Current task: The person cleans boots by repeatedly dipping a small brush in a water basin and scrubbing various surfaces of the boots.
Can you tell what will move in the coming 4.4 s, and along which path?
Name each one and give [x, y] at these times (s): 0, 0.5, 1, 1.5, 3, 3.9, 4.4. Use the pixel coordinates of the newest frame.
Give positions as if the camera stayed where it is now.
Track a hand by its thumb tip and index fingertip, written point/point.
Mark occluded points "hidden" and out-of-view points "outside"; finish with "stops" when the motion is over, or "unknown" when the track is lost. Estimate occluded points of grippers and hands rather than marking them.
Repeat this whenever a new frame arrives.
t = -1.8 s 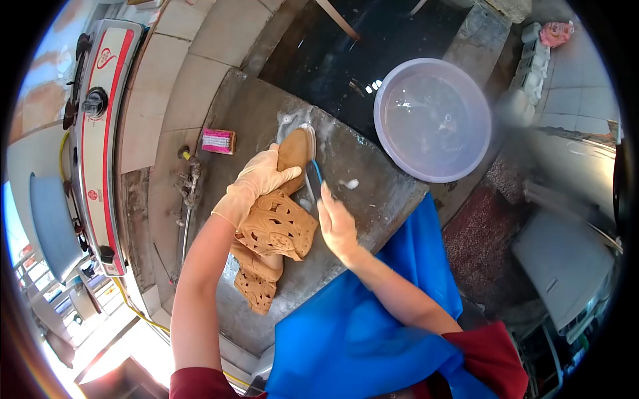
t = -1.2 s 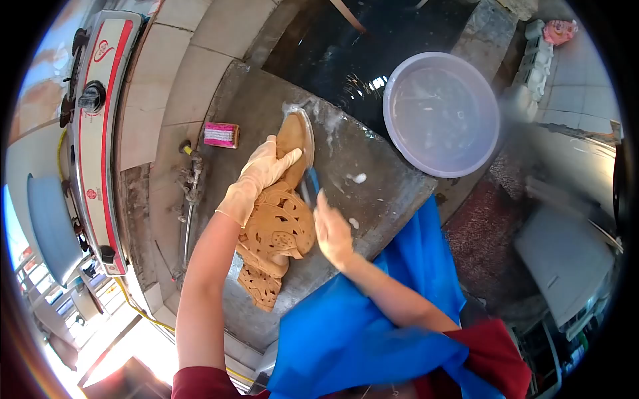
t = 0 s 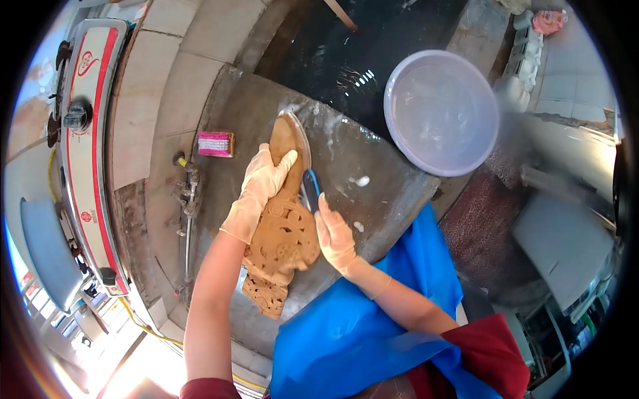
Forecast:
tan suede cutout boot: [285, 198] [296, 191] [296, 190] [295, 188] [310, 222] [307, 193] [297, 197]
blue and black scrub brush: [313, 190] [310, 126] [317, 142] [302, 110] [435, 115] [428, 116] [371, 214]
left hand: [295, 153]/[273, 151] [298, 150]/[272, 151] [298, 152]/[273, 154] [298, 151]/[271, 153] [319, 259]/[296, 243] [300, 160]/[238, 200] [283, 178]/[245, 196]
right hand: [316, 218]/[321, 193] [316, 154]/[317, 129] [326, 173]/[326, 147] [315, 134]/[311, 115] [449, 129]/[440, 104] [445, 136]/[438, 108] [391, 231]/[380, 211]

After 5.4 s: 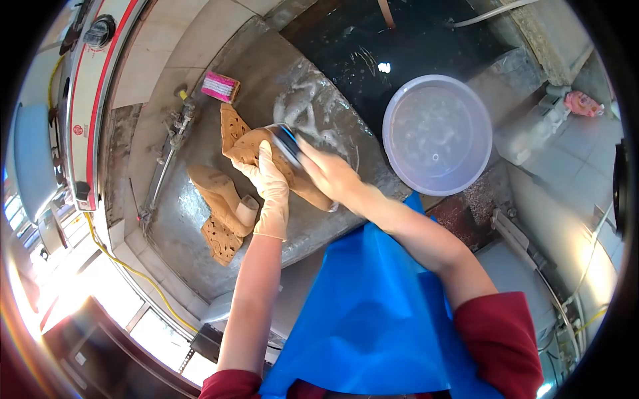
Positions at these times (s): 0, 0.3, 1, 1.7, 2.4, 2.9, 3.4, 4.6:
tan suede cutout boot: [272, 162] [263, 157] [269, 156] [287, 158] stops
blue and black scrub brush: [289, 146] [253, 124] [286, 148] [325, 160] [337, 204] [319, 183] [337, 203] [433, 128]
left hand: [264, 143]/[234, 147] [263, 142]/[241, 144] [260, 141]/[242, 142] [274, 140]/[248, 136] [278, 138]/[248, 136] [280, 138]/[249, 134] [282, 136]/[249, 135] [290, 184]/[278, 134]
right hand: [307, 163]/[304, 144] [269, 141]/[264, 120] [311, 174]/[305, 148] [334, 182]/[335, 161] [338, 225]/[344, 203] [322, 210]/[327, 186] [336, 222]/[343, 200] [431, 153]/[439, 131]

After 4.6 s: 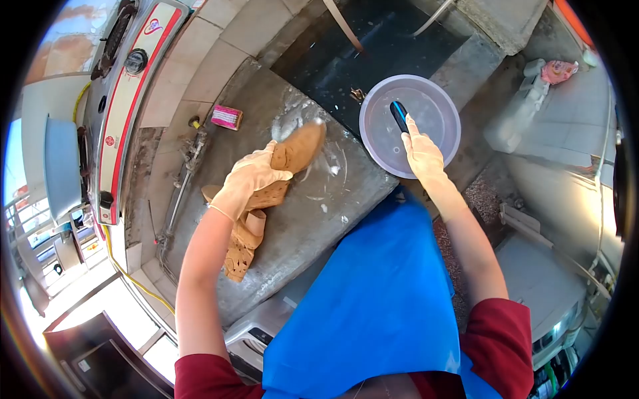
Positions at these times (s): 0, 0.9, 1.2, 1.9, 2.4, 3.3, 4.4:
blue and black scrub brush: [400, 118] [298, 110] [309, 111] [319, 130] [295, 157] [296, 150] [294, 166]
left hand: [287, 181]/[274, 144] [292, 174]/[276, 147] [291, 171]/[275, 141] [293, 156]/[282, 142] [280, 142]/[277, 140] [274, 141]/[278, 142] [268, 141]/[271, 140]
right hand: [403, 139]/[407, 120] [301, 135]/[304, 115] [309, 131]/[315, 112] [315, 150]/[326, 134] [298, 180]/[301, 160] [297, 170]/[303, 151] [297, 177]/[303, 156]

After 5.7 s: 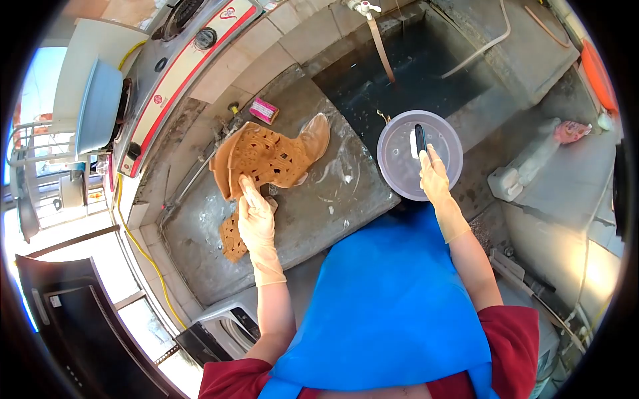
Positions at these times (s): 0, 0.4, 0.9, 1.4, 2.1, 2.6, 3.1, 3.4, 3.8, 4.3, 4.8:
tan suede cutout boot: [278, 160] [281, 154] [289, 156] [306, 152] [302, 154] [303, 154] [298, 154] [292, 154] [285, 156] [290, 153] [300, 146]
blue and black scrub brush: [418, 143] [430, 142] [411, 148] [359, 155] [308, 154] [315, 153] [307, 181] [311, 171] [303, 177] [308, 160] [305, 181]
left hand: [261, 195]/[250, 179] [252, 174]/[235, 187] [255, 160]/[237, 169] [304, 154]/[292, 155] [290, 148]/[292, 158] [291, 148]/[292, 159] [282, 147]/[285, 160] [274, 149]/[277, 161] [268, 152]/[272, 166] [271, 149]/[270, 152] [287, 142]/[292, 149]
right hand: [421, 153]/[424, 145] [434, 151]/[437, 146] [414, 160]/[419, 147] [369, 170]/[370, 156] [313, 174]/[316, 159] [319, 172]/[323, 158] [308, 193]/[315, 178] [309, 183]/[317, 170] [307, 180]/[313, 167] [311, 175]/[317, 160] [309, 202]/[313, 181]

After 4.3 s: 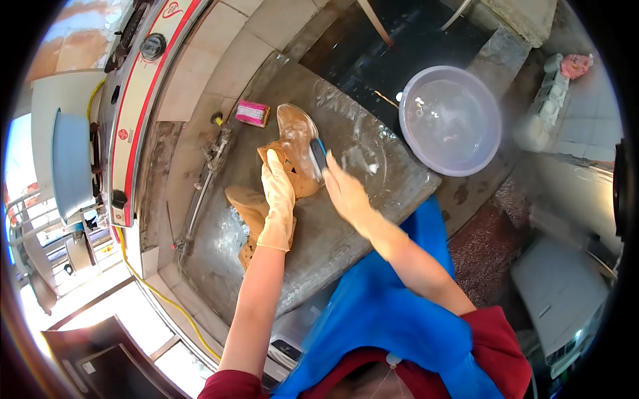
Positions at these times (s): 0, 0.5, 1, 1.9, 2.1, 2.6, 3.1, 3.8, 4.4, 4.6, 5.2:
tan suede cutout boot: [295, 155] [305, 143] [307, 147] [303, 146] [305, 145] [299, 149] [310, 153] [341, 173] [333, 168] stops
blue and black scrub brush: [318, 158] [321, 184] [329, 200] [321, 153] [328, 143] [336, 194] [435, 113] [364, 131] [365, 143] [344, 114] [348, 134]
left hand: [270, 154]/[270, 158] [287, 141]/[295, 149] [284, 140]/[297, 146] [285, 141]/[292, 146] [282, 142]/[291, 145] [275, 149]/[284, 152] [320, 186]/[296, 142] [346, 147]/[331, 141] [350, 153]/[342, 143] [345, 149]/[335, 143] [341, 147]/[335, 142]
right hand: [327, 175]/[330, 155] [333, 209]/[332, 183] [338, 222]/[339, 200] [328, 177]/[330, 155] [335, 165]/[338, 148] [342, 212]/[341, 195] [444, 132]/[441, 113] [376, 154]/[375, 135] [372, 162]/[370, 141] [360, 127]/[355, 109] [358, 152]/[352, 135]

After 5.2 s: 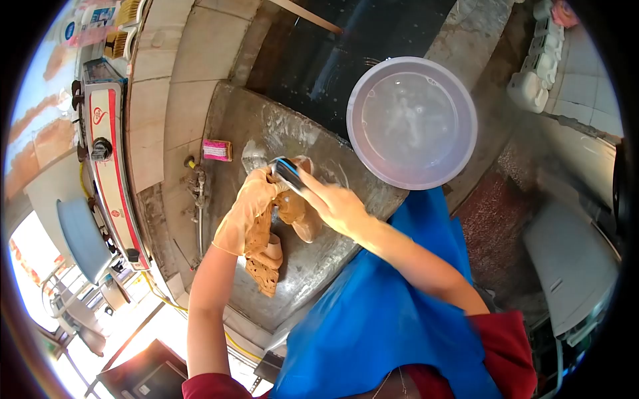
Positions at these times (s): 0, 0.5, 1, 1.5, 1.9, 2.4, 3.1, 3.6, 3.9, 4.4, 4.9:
blue and black scrub brush: [290, 176] [285, 149] [308, 164] [292, 165] [315, 223] [304, 178] [346, 185] [389, 139] [289, 186] [297, 195] [311, 208]
left hand: [290, 185]/[287, 177] [285, 186]/[280, 165] [291, 183]/[288, 169] [286, 185]/[269, 178] [288, 179]/[279, 177] [281, 179]/[279, 175] [279, 187]/[267, 171] [269, 179]/[282, 177] [273, 176]/[276, 168] [273, 172]/[284, 177] [277, 172]/[288, 177]
right hand: [301, 194]/[296, 173] [301, 155]/[299, 144] [318, 175]/[316, 160] [307, 199]/[308, 174] [319, 245]/[324, 220] [312, 204]/[316, 179] [352, 213]/[362, 185] [397, 165]/[401, 140] [304, 203]/[300, 176] [311, 214]/[308, 186] [323, 229]/[323, 204]

